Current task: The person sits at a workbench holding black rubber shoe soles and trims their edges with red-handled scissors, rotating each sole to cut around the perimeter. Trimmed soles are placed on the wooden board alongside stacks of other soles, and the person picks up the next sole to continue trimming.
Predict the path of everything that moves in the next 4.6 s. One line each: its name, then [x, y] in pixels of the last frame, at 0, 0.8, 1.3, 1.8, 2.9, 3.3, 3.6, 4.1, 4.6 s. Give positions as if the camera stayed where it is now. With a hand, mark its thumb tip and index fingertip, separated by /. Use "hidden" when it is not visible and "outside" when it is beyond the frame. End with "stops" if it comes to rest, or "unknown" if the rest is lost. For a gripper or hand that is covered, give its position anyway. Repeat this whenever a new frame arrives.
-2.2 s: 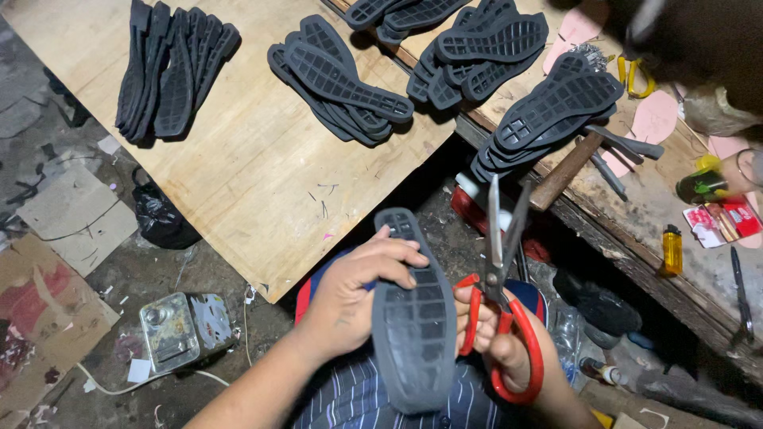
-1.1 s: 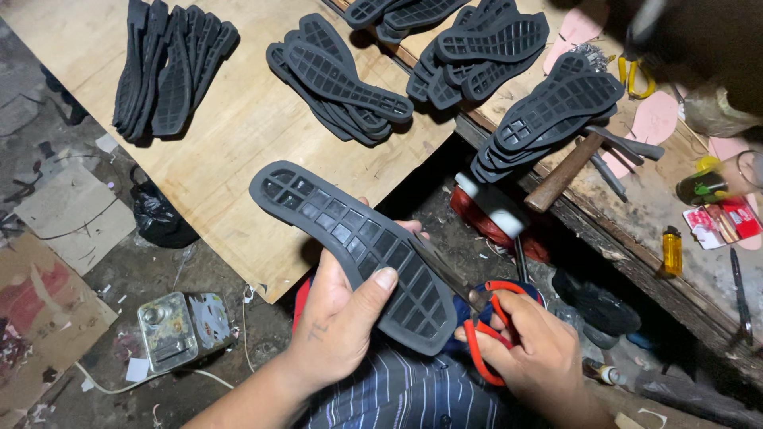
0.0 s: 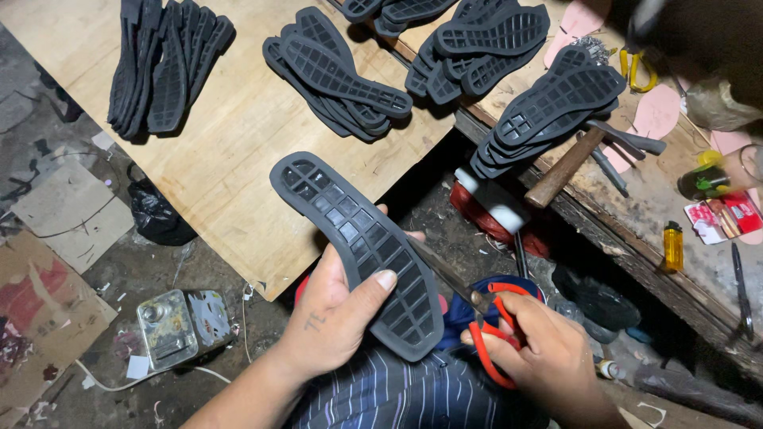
black rubber shoe sole: [365, 250] [374, 255] [384, 258] [372, 247] [333, 242] [335, 242] [335, 240] [346, 244] [357, 252]
red-handled scissors: [480, 304] [480, 298] [479, 295] [492, 289] [489, 297] [490, 300] [490, 301] [490, 302] [484, 299]
left hand: [387, 274]/[386, 217] [396, 286]/[398, 229] [405, 293]/[410, 236] [398, 277]/[368, 197] [370, 276]/[370, 208] [369, 275]/[372, 209] [371, 278]/[377, 212] [379, 282]/[385, 215] [392, 294]/[392, 229]
right hand: [471, 344]/[494, 298] [473, 341]/[497, 295] [469, 334]/[495, 293] [469, 334]/[471, 295] [481, 342]/[498, 299] stops

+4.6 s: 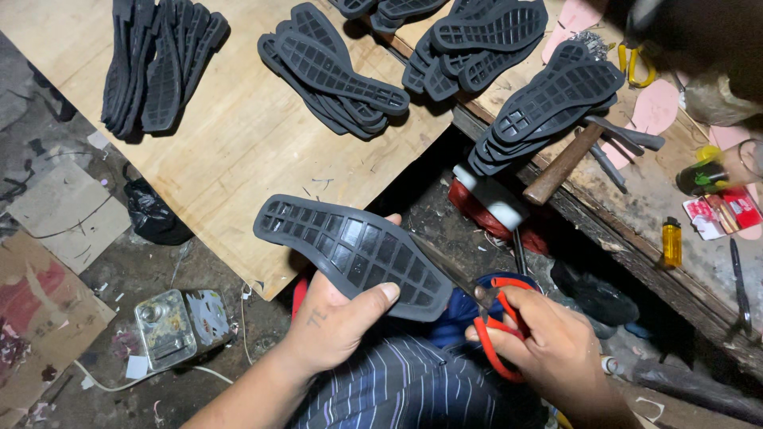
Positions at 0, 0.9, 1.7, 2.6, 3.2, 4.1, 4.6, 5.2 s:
black rubber shoe sole: [355, 250] [359, 253] [404, 279] [340, 287] [323, 304] [337, 302] [346, 298] [358, 297]
red-handled scissors: [483, 297] [484, 295] [536, 272] [448, 252] [439, 255] [457, 264] [464, 262] [474, 269]
left hand: [390, 292]/[390, 227] [393, 295]/[397, 231] [444, 343]/[461, 312] [336, 276]/[342, 258] [318, 289]/[324, 267] [336, 287]/[341, 261] [343, 282]/[353, 262] [356, 282]/[363, 269]
right hand: [473, 338]/[497, 298] [477, 334]/[496, 292] [490, 314]/[504, 272] [450, 290]/[471, 240] [449, 287]/[460, 242] [463, 302]/[478, 257] [473, 300]/[486, 257] [472, 311]/[497, 266]

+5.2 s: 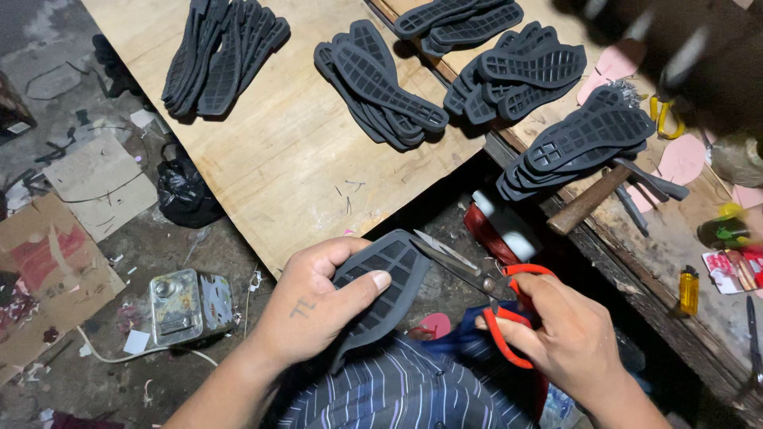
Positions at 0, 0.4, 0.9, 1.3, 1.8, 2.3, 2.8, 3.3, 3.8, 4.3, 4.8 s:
black rubber shoe sole: [380, 294] [384, 295] [386, 305] [405, 285] [394, 274] [393, 270] [397, 273] [398, 272] [397, 272] [402, 276] [404, 278]
red-handled scissors: [492, 286] [493, 290] [495, 298] [501, 306] [490, 317] [487, 319] [484, 318] [486, 322] [473, 320] stops
left hand: [381, 279]/[388, 268] [385, 281]/[390, 272] [380, 288]/[397, 274] [402, 316]/[426, 253] [421, 302]/[392, 233] [418, 296]/[391, 229] [416, 297]/[395, 236] [422, 298]/[397, 235] [400, 275]/[391, 254] [404, 280]/[391, 266] [412, 287]/[391, 267]
right hand: [486, 328]/[516, 287] [488, 331]/[513, 290] [490, 338]/[510, 289] [491, 351]/[504, 293] [483, 362]/[503, 313] [486, 361]/[497, 318] [479, 362]/[501, 313] [480, 362]/[502, 317] [459, 365]/[484, 315] [462, 367]/[488, 319] [463, 363]/[492, 320]

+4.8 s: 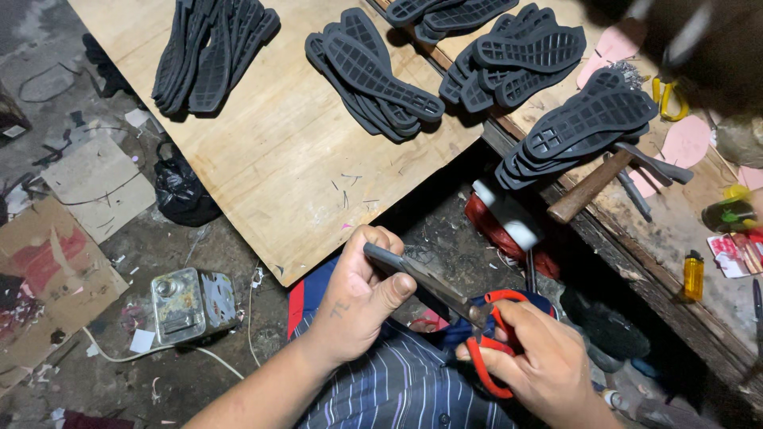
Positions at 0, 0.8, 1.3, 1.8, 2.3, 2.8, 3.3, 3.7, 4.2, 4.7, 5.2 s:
black rubber shoe sole: [402, 272] [398, 276] [430, 326] [459, 301] [395, 250] [397, 253] [390, 247] [369, 244] [358, 238] [350, 235] [351, 237]
red-handled scissors: [477, 316] [490, 333] [472, 340] [535, 315] [494, 321] [483, 327] [500, 330] [512, 339] stops
left hand: [410, 280]/[389, 261] [410, 297]/[382, 262] [426, 330]/[423, 308] [423, 326]/[462, 335] [403, 273]/[422, 256] [402, 274]/[423, 261] [397, 271]/[414, 249] [391, 271]/[403, 251] [386, 271]/[393, 246] [382, 268]/[390, 248] [383, 274]/[391, 253]
right hand: [465, 355]/[494, 312] [480, 376]/[505, 331] [454, 404]/[476, 337] [476, 342]/[495, 303] [468, 358]/[501, 309] [466, 362]/[487, 321] [481, 365]/[502, 324] [494, 381]/[520, 332] [502, 388]/[525, 345] [507, 390]/[527, 340] [501, 389]/[522, 343]

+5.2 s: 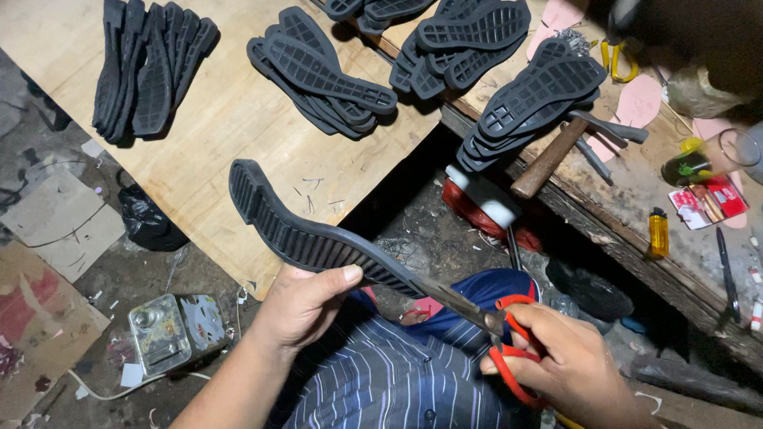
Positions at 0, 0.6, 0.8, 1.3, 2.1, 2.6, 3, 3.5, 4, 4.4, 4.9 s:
black rubber shoe sole: [316, 242] [325, 250] [325, 249] [331, 254] [348, 263] [363, 264] [350, 234] [356, 239] [346, 266] [377, 273] [326, 245]
red-handled scissors: [494, 323] [490, 321] [491, 325] [487, 322] [485, 320] [498, 300] [487, 293] [511, 271] [515, 255] [489, 263] [487, 317]
left hand: [353, 274]/[359, 252] [362, 282]/[370, 257] [360, 282]/[368, 254] [369, 287]/[379, 268] [382, 300]/[404, 295] [404, 306]/[423, 291] [348, 220]/[334, 201] [338, 222]/[332, 209] [313, 253]/[345, 202] [392, 291]/[390, 233] [363, 273]/[365, 241]
right hand: [487, 369]/[503, 321] [481, 367]/[501, 322] [480, 369]/[499, 319] [478, 366]/[497, 321] [475, 364]/[494, 321] [464, 339]/[481, 293] [453, 313]/[473, 274] [459, 307]/[482, 260] [465, 298]/[479, 260] [458, 315]/[465, 274] [485, 363]/[502, 317]

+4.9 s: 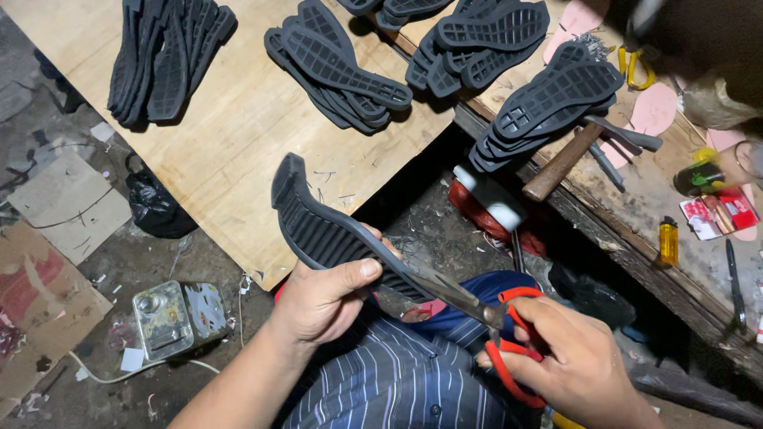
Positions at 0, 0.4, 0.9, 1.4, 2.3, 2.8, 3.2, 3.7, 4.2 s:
black rubber shoe sole: [337, 238] [333, 237] [335, 241] [411, 274] [390, 258] [429, 288] [450, 281] [379, 253] [337, 237]
red-handled scissors: [494, 318] [493, 320] [490, 320] [495, 321] [489, 311] [514, 299] [542, 280] [493, 289] [492, 315]
left hand: [373, 268]/[376, 237] [372, 269]/[377, 242] [375, 270]/[376, 241] [396, 259]/[406, 240] [370, 253]/[375, 229] [418, 296]/[434, 268] [419, 284]/[411, 281] [391, 282]/[416, 267] [365, 270]/[379, 247]
right hand: [490, 364]/[509, 319] [494, 364]/[510, 324] [485, 363]/[502, 319] [462, 350]/[476, 306] [473, 351]/[488, 296] [484, 349]/[499, 286] [482, 298]/[511, 268] [462, 327]/[476, 274] [476, 361]/[504, 322]

